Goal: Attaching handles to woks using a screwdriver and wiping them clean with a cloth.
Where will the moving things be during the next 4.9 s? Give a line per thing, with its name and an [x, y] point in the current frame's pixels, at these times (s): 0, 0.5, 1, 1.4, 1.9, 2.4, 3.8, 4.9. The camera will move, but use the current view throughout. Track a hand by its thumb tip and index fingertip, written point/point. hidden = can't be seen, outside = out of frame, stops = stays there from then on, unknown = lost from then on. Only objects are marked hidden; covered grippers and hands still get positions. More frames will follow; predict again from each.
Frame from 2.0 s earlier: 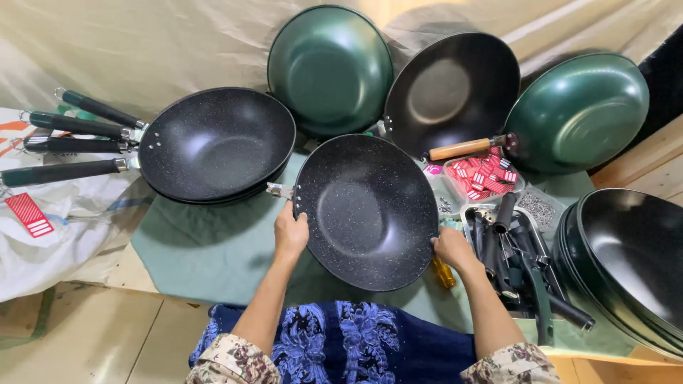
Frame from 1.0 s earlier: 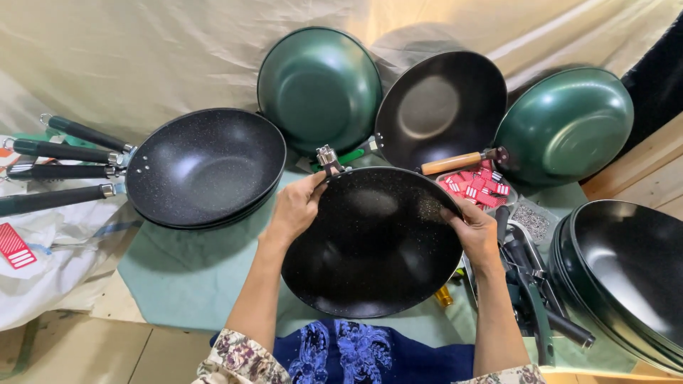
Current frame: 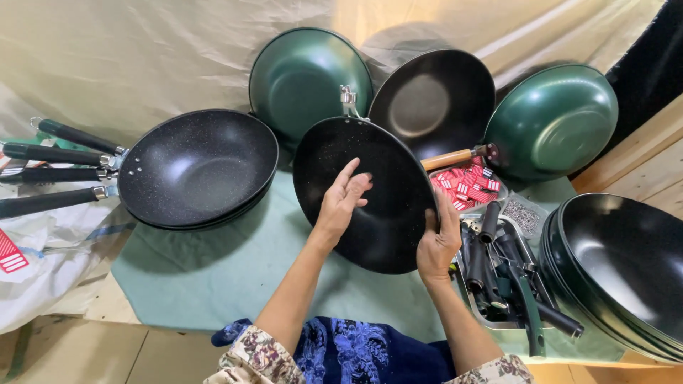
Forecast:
black speckled wok with green exterior: [365, 195] [340, 211] [333, 207] [353, 197] [362, 204] [359, 204] [354, 208] [353, 212]
black tubular wok handle: hidden hidden hidden hidden [476, 260] [516, 233] [497, 174] [478, 182]
left hand: [363, 179]/[356, 159] [343, 173]/[334, 170] [388, 214]/[393, 204] [384, 211]/[377, 180] [402, 229]/[401, 197] [400, 229]/[393, 179] [406, 238]/[401, 191] [412, 243]/[409, 198]
right hand: [430, 208]/[439, 189] [403, 246]/[406, 225] [374, 269]/[409, 224] [417, 249]/[409, 230] [457, 280]/[464, 253] [528, 244]/[534, 234] [541, 170]/[552, 153] [490, 182]/[540, 150]

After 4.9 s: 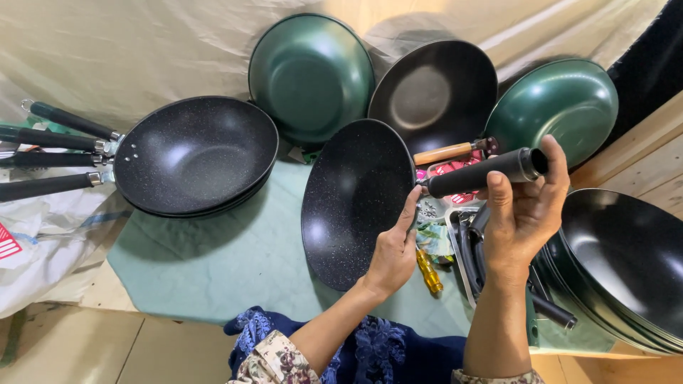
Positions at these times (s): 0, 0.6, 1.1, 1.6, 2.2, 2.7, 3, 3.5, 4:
black speckled wok with green exterior: [356, 203] [353, 202] [355, 202] [346, 204] [326, 204] stops
black tubular wok handle: [486, 174] [484, 173] [485, 172] [475, 166] [454, 170] [454, 178] stops
left hand: [414, 234]/[413, 189] [410, 232]/[405, 185] [410, 230]/[416, 186] [406, 217]/[414, 173] [390, 209]/[408, 174] [387, 211]/[405, 185] [391, 210]/[405, 184] [393, 207]/[420, 175] [394, 206]/[418, 174]
right hand: [497, 173]/[549, 143] [473, 176]/[544, 143] [443, 184]/[447, 174] [434, 180]/[432, 178] [415, 181]/[412, 180] [409, 187]/[409, 188] [409, 191]/[409, 193] [409, 190]/[407, 195] [455, 213]/[448, 187]

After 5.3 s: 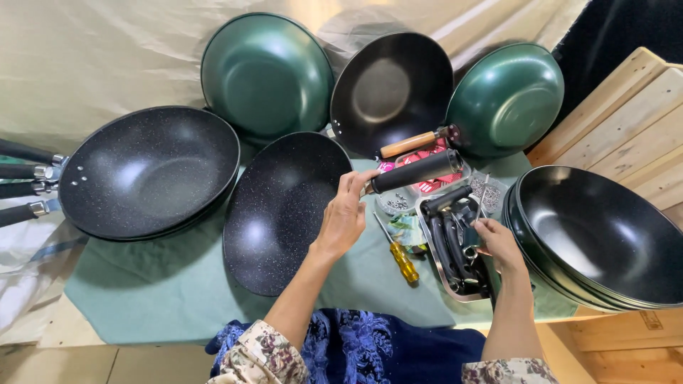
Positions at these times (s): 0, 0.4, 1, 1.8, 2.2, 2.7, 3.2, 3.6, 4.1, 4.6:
green end cap with long bolt and hanging ring: [473, 235] [494, 215] [551, 174] [476, 152] [460, 164] [459, 163] [462, 165] [464, 160] [459, 149] [454, 153]
left hand: [361, 206]/[380, 172] [361, 206]/[380, 173] [358, 210]/[376, 173] [358, 213]/[377, 176] [358, 212]/[377, 176] [379, 207]/[385, 175] [389, 207]/[388, 179] [386, 198]/[383, 175] stops
right hand: [477, 223]/[473, 221] [501, 198]/[492, 198] [525, 178]/[517, 171] [462, 169]/[450, 145] [449, 184]/[444, 165] [447, 185]/[442, 158] [453, 185]/[451, 165] [454, 180]/[447, 150] [460, 166]/[461, 109] [469, 162]/[466, 134]

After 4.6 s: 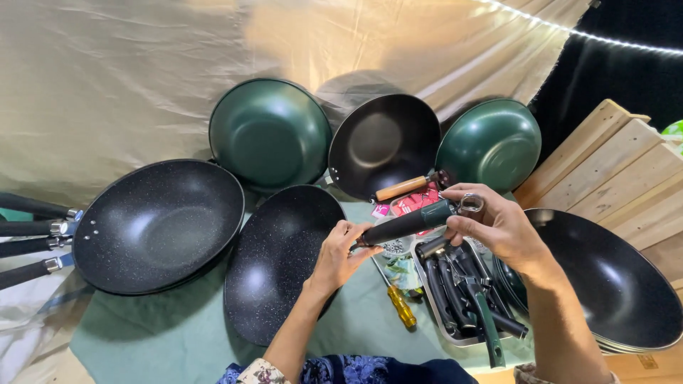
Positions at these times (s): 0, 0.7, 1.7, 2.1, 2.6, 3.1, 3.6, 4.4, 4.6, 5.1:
green end cap with long bolt and hanging ring: [438, 213] [439, 220] [443, 227] [442, 226] [446, 230] [444, 228] [443, 225] [444, 224] stops
left hand: [378, 248]/[372, 227] [376, 251]/[371, 232] [377, 253]/[374, 234] [376, 252]/[372, 232] [377, 254]/[373, 235] [377, 252]/[373, 234] [380, 253]/[377, 235] [406, 250]/[405, 227] [404, 250]/[404, 227] [398, 252]/[401, 228]
right hand: [451, 222]/[447, 196] [450, 225]/[451, 205] [448, 227]/[453, 215] [467, 236]/[465, 195] [474, 212]/[462, 207] [457, 237]/[451, 206] [453, 230]/[450, 208] [451, 231]/[447, 201] [467, 227]/[458, 204] [471, 238]/[460, 210]

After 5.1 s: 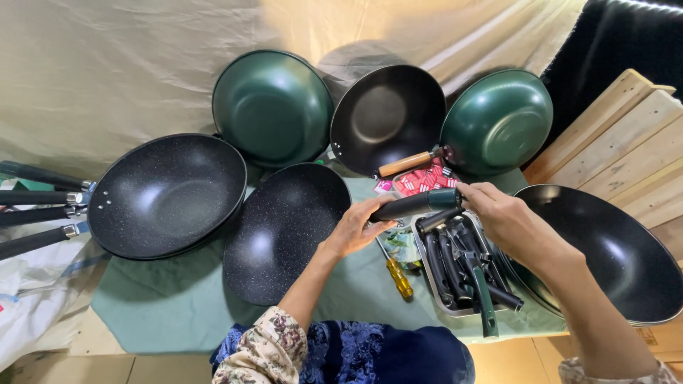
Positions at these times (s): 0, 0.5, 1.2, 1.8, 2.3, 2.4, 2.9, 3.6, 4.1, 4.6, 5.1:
left hand: [394, 223]/[398, 200] [400, 226]/[398, 207] [434, 216]/[435, 187] [432, 213]/[435, 191] [432, 216]/[432, 191] [430, 217]/[430, 191] [429, 216]/[427, 192] [429, 217]/[427, 194] [430, 219]/[428, 195] stops
right hand: [466, 210]/[456, 182] [462, 190]/[451, 192] [461, 188]/[449, 184] [471, 206]/[457, 182] [461, 206]/[459, 189] [466, 210]/[459, 191] [463, 207]/[453, 186] [459, 203]/[454, 185] [461, 199]/[460, 189] [466, 189]/[478, 219] [466, 204]/[468, 204]

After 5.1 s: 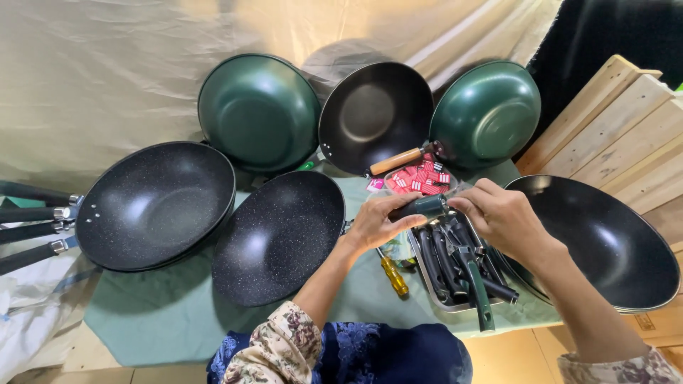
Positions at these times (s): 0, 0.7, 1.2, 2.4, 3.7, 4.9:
right hand: [452, 200]/[455, 200] [454, 205]/[452, 201] [451, 196]/[449, 187] [448, 179]/[454, 210] [455, 200]/[461, 219] [457, 185]/[466, 212]

